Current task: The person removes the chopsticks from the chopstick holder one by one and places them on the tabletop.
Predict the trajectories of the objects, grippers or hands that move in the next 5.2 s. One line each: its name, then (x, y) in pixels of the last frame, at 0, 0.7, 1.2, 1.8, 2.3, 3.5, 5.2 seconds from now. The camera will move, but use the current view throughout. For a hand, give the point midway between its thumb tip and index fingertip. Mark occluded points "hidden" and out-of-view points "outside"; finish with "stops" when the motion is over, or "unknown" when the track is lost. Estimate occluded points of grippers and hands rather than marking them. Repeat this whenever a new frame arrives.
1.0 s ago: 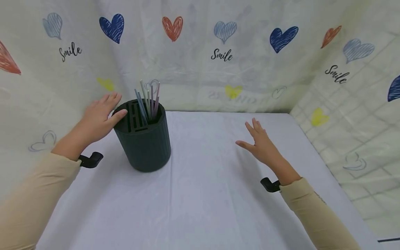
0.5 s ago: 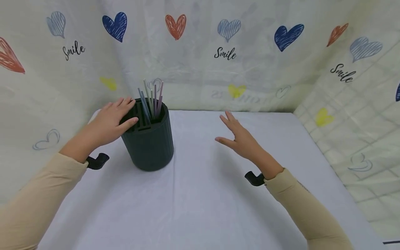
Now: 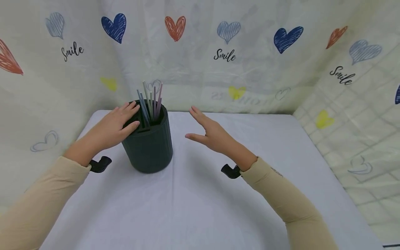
purple chopstick: (158, 106) (158, 106) (158, 105) (160, 102) (166, 87) (201, 100) (186, 158)
right hand: (193, 122) (170, 107) (162, 104) (164, 89) (173, 68) (212, 69) (191, 130)

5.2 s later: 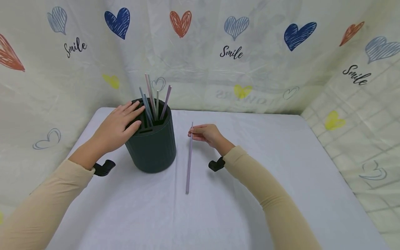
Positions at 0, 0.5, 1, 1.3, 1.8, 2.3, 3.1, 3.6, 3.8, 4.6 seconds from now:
purple chopstick: (190, 158) (189, 163) (189, 165) stops
right hand: (195, 130) (194, 136) (194, 140) (194, 141) (195, 141) (197, 132) (196, 110) (184, 100) (181, 98) (171, 98)

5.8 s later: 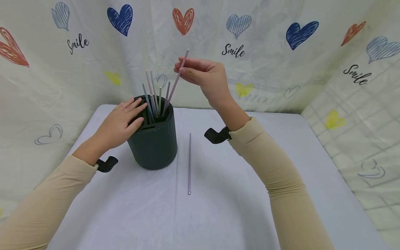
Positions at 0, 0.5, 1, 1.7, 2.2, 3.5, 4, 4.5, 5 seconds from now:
pink chopstick: (176, 83) (196, 62) (216, 79) (208, 134) (202, 146) (200, 162) stops
right hand: (184, 64) (212, 39) (231, 50) (215, 102) (209, 122) (204, 138) (205, 139) (204, 141) (206, 131)

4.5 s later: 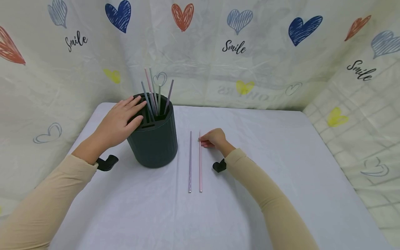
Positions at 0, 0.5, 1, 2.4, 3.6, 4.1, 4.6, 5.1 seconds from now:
purple chopstick: (169, 97) (169, 97) (169, 97) (169, 94) (200, 61) (223, 88) (216, 132) (214, 149)
right hand: (205, 139) (206, 130) (196, 110) (175, 82) (222, 31) (245, 51) (225, 100) (218, 119)

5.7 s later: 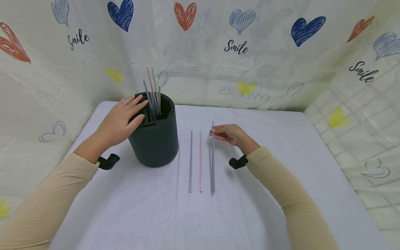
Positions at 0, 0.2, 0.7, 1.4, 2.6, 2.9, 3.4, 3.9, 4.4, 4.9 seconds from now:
right hand: (217, 129) (218, 130) (217, 132) (216, 136) (216, 132) (212, 124) (202, 111) (189, 100) (172, 94) (163, 95)

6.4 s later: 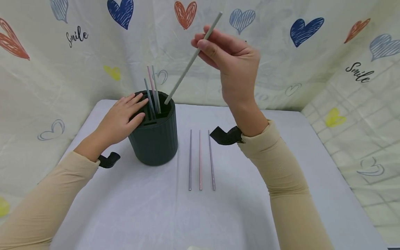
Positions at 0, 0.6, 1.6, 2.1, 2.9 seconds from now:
pale green chopstick: (194, 58) (231, 82) (226, 144) (223, 151) (221, 157)
right hand: (207, 36) (246, 51) (229, 118) (226, 127) (224, 134)

